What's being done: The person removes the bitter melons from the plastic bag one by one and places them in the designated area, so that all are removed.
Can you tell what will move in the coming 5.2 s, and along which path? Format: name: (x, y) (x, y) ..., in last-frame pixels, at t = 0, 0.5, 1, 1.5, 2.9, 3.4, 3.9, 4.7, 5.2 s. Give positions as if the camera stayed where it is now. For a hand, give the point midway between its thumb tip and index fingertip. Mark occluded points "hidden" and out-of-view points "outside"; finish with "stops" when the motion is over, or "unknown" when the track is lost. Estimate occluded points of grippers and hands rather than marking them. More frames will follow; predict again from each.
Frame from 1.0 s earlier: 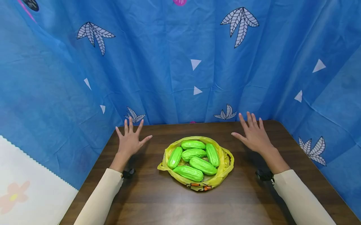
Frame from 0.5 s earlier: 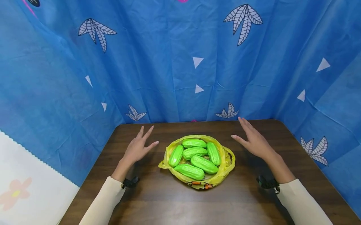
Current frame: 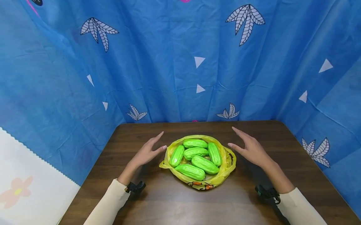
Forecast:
left hand: (163, 140) (169, 146) (171, 152) stops
right hand: (232, 137) (227, 144) (223, 149) (220, 151) (217, 153) stops

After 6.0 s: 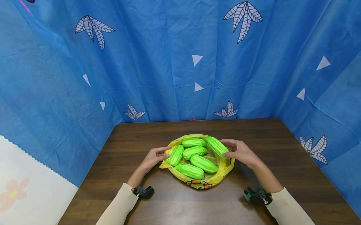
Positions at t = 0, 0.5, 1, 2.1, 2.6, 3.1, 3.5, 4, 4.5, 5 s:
green bitter melon: (217, 147) (222, 142) (228, 138) (242, 135) (245, 136) (246, 137) (247, 139) stops
right hand: (221, 149) (227, 143) (234, 140) (250, 137) (254, 138) (256, 139) (258, 140) (260, 141) stops

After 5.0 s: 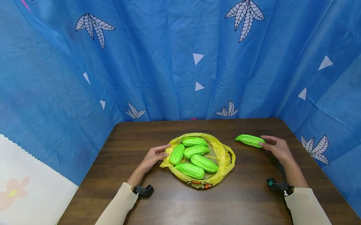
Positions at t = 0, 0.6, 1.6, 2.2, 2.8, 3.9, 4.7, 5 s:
right hand: (262, 140) (264, 134) (240, 134) (226, 142) (217, 159) (211, 167) stops

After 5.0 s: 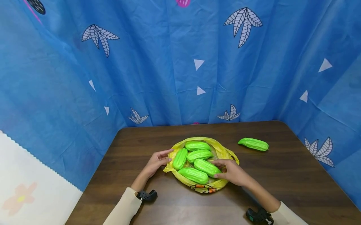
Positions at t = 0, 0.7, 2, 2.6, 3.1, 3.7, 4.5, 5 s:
green bitter melon: (207, 167) (207, 166) (218, 152) (235, 149) (248, 151) (255, 153) (259, 155) (260, 155)
right hand: (211, 171) (213, 168) (226, 156) (243, 152) (257, 154) (265, 155) (268, 157) (268, 158)

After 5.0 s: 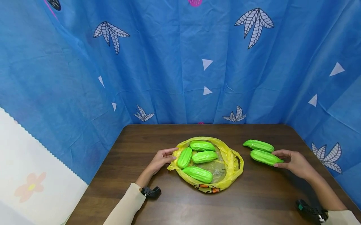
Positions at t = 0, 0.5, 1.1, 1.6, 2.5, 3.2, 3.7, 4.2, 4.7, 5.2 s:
right hand: (274, 161) (274, 160) (274, 158) (276, 156) (249, 155) (228, 162) (215, 167) (207, 169) (204, 170) (202, 173)

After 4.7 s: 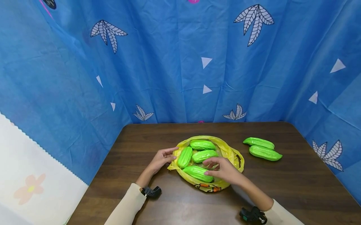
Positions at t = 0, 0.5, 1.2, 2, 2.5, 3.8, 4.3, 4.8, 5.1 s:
green bitter melon: (199, 173) (199, 173) (198, 174) (199, 172) (203, 167) (217, 159) (228, 159) (236, 162) (243, 162)
right hand: (204, 170) (203, 173) (202, 175) (204, 174) (208, 169) (224, 160) (235, 161) (244, 163) (252, 163)

